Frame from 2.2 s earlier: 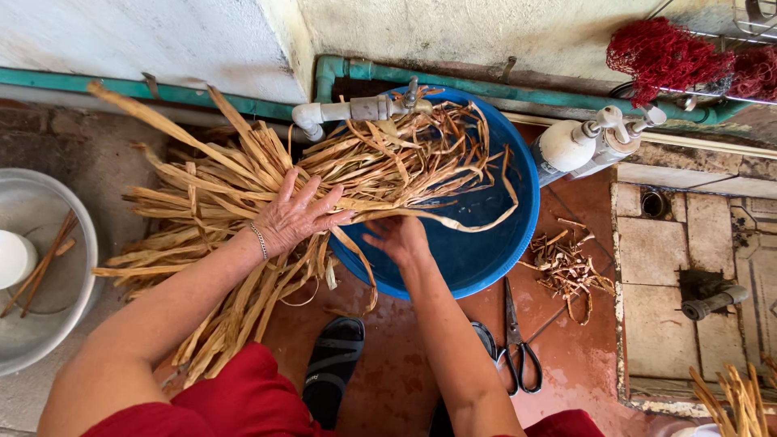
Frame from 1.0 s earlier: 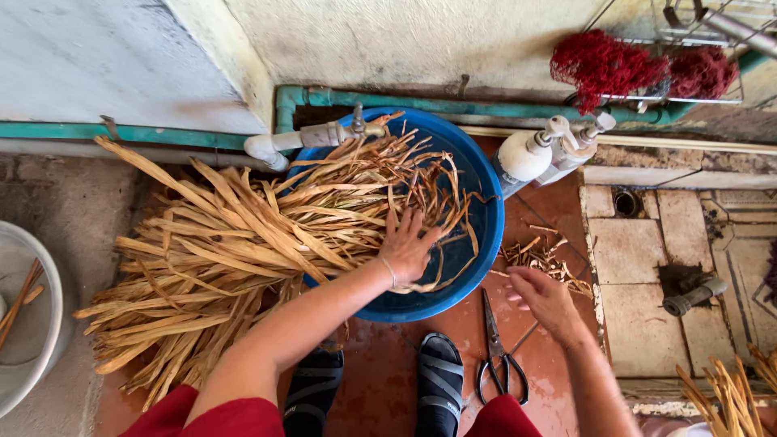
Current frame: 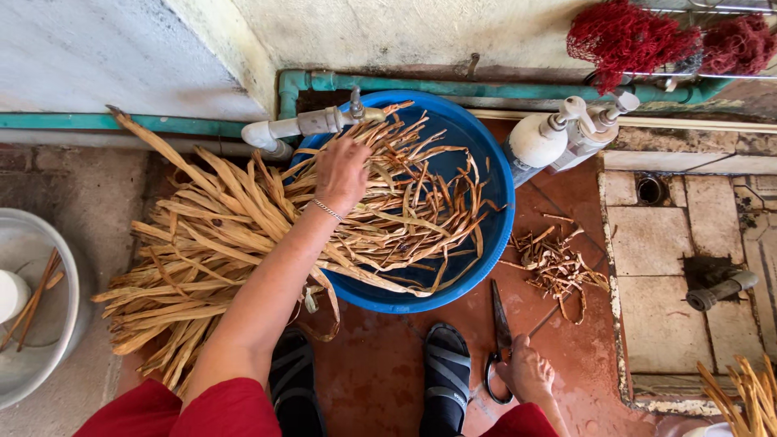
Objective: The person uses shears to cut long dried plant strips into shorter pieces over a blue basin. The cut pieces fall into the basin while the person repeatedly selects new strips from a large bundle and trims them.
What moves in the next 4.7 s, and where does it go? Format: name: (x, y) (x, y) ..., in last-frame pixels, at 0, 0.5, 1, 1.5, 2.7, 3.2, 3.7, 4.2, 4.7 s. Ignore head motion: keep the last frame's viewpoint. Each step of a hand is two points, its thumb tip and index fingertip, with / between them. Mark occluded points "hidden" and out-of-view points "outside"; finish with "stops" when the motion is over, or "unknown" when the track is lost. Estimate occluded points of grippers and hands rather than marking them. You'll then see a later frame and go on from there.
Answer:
black metal shears: (503, 342) (508, 343) (549, 330) (503, 316) (449, 294) (428, 259) (400, 241) (416, 255) (416, 262)
left hand: (367, 169)/(370, 158) (422, 156)/(418, 158) (390, 161)/(389, 166) (362, 154)/(355, 154) (357, 180)/(352, 175) (364, 175)/(358, 181) (376, 181)/(368, 178) (357, 166)/(363, 159) (348, 179)/(343, 177)
right hand: (497, 366)/(519, 349) (502, 364)/(527, 348) (542, 343)/(548, 323) (499, 331)/(501, 302) (442, 320)/(458, 280) (420, 285)/(437, 244) (383, 248)/(398, 219) (403, 265)/(414, 247) (403, 279)/(416, 248)

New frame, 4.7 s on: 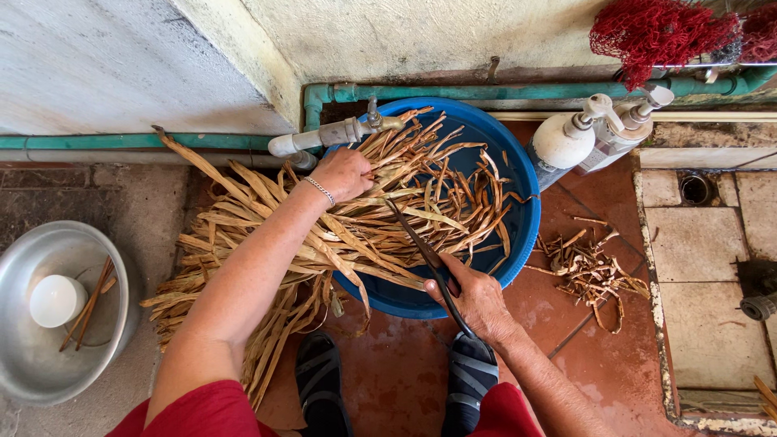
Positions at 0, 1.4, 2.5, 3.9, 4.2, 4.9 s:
black metal shears: (438, 267) (457, 303) (464, 275) (517, 285) (514, 292) (508, 258)
single dried plant strip: hidden hidden hidden hidden (467, 172) (493, 172)
left hand: (371, 186)/(366, 184) (388, 191)/(382, 198) (441, 187)/(431, 182) (461, 198)/(443, 205) (471, 185)/(458, 188) (497, 184)/(489, 175)
right hand: (426, 284)/(439, 253) (440, 301)/(446, 300) (500, 281)/(438, 276) (525, 292)/(505, 276) (501, 302)/(515, 276) (488, 284)/(519, 244)

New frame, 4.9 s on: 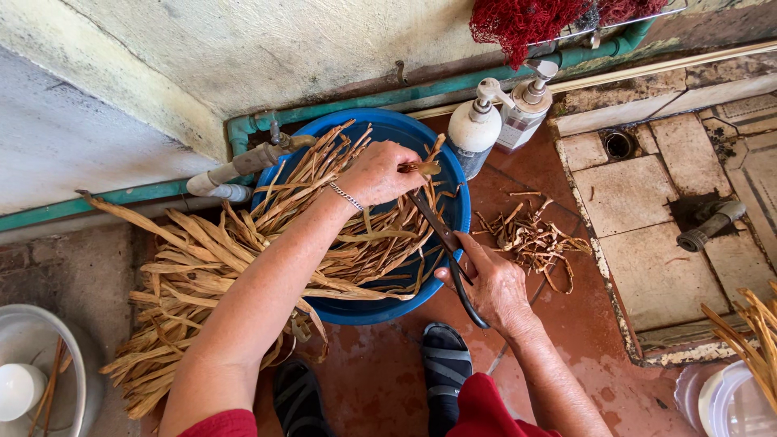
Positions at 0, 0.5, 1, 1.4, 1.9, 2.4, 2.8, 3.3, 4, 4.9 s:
black metal shears: (450, 245) (481, 274) (502, 279) (515, 281) (568, 278) (512, 276) (476, 296) (475, 295) (469, 294) (486, 300)
single dried plant strip: (419, 168) (435, 213) (433, 239) stops
thin dried plant strip: hidden hidden hidden hidden hidden hidden hidden (418, 244) (428, 254) (410, 268)
left hand: (425, 178)/(418, 171) (423, 204)/(408, 219) (435, 248)/(423, 247) (430, 240)/(426, 241) (487, 286)/(502, 229) (398, 222)/(379, 229) (405, 217)/(409, 216) (421, 254)/(425, 242) (433, 259)/(430, 256) (407, 268)/(412, 243)
right hand: (436, 274)/(459, 230) (468, 282)/(480, 256) (515, 287)/(491, 272) (520, 286)/(498, 283) (569, 293)/(547, 275) (509, 290)/(499, 277) (487, 303)/(472, 317) (478, 307)/(471, 282) (475, 315)/(464, 286) (487, 311)/(475, 297)

